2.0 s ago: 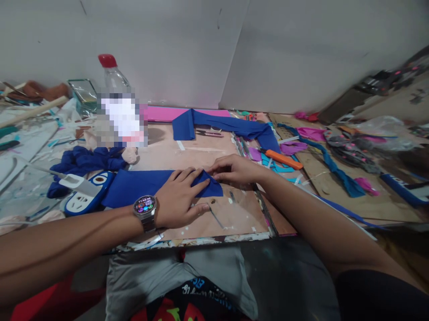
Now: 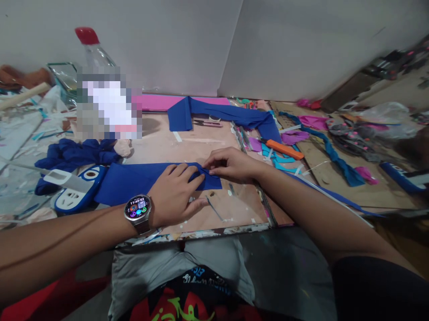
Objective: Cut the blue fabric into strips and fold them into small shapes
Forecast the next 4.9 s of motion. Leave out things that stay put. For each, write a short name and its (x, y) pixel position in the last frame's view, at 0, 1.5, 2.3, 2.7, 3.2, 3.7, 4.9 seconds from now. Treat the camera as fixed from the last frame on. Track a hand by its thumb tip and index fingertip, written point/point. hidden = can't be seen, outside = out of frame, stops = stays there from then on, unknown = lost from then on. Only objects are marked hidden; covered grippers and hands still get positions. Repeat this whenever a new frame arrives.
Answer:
right hand: (210, 174)/(204, 170) (208, 174)/(202, 171) (209, 173)/(203, 171) (208, 173)/(202, 170) (208, 173)/(203, 170) (209, 175)/(202, 170) (217, 174)/(233, 176)

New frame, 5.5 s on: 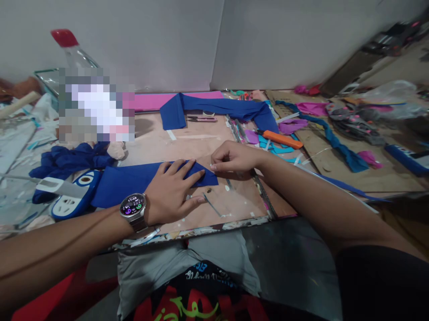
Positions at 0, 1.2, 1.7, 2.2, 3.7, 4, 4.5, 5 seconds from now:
wide blue fabric strip: (145, 177) (145, 177) (144, 177) (144, 178) (163, 194) (160, 194) (158, 202) (153, 207)
left hand: (206, 199)/(204, 172) (205, 197)/(202, 171) (205, 198)/(204, 169) (205, 198)/(203, 172) (191, 159)/(189, 164) (185, 155)/(184, 160) (183, 165)/(183, 169) (184, 168)/(185, 170)
right hand: (211, 171)/(227, 171) (217, 172)/(202, 169) (213, 173)/(204, 171) (215, 174)/(211, 179) (203, 168)/(194, 152) (197, 157)/(188, 155) (189, 164)/(184, 163) (189, 168)/(184, 166)

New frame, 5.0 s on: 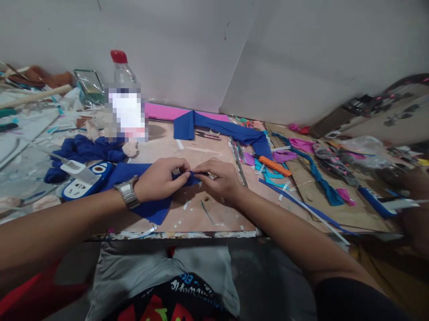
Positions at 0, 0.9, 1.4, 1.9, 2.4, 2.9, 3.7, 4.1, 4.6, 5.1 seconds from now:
wide blue fabric strip: (158, 204) (162, 199) (163, 199) (163, 197) (162, 198) (161, 202) stops
left hand: (191, 174)/(191, 176) (199, 165)/(197, 166) (199, 168)/(196, 158) (187, 178)/(188, 158) (188, 176)/(193, 150) (193, 172)/(189, 174) stops
right hand: (194, 175)/(191, 173) (196, 173)/(197, 160) (198, 168)/(199, 167) (206, 158)/(208, 157) (201, 165)/(204, 162) (195, 174)/(197, 167) (196, 178)/(193, 173) (199, 177)/(193, 174) stops

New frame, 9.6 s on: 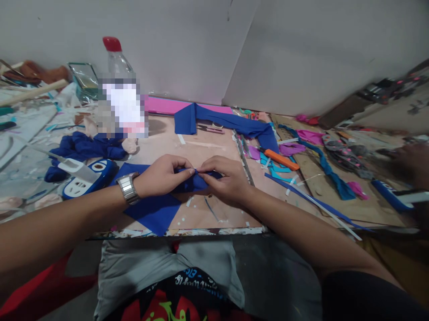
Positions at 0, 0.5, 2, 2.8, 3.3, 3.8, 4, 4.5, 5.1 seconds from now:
left hand: (197, 170)/(194, 178) (197, 170)/(195, 176) (196, 172)/(196, 173) (196, 173)/(195, 175) (194, 171)/(195, 174) (194, 174)/(191, 181) (188, 173)/(192, 180) (189, 176)/(194, 178) (195, 172)/(192, 179)

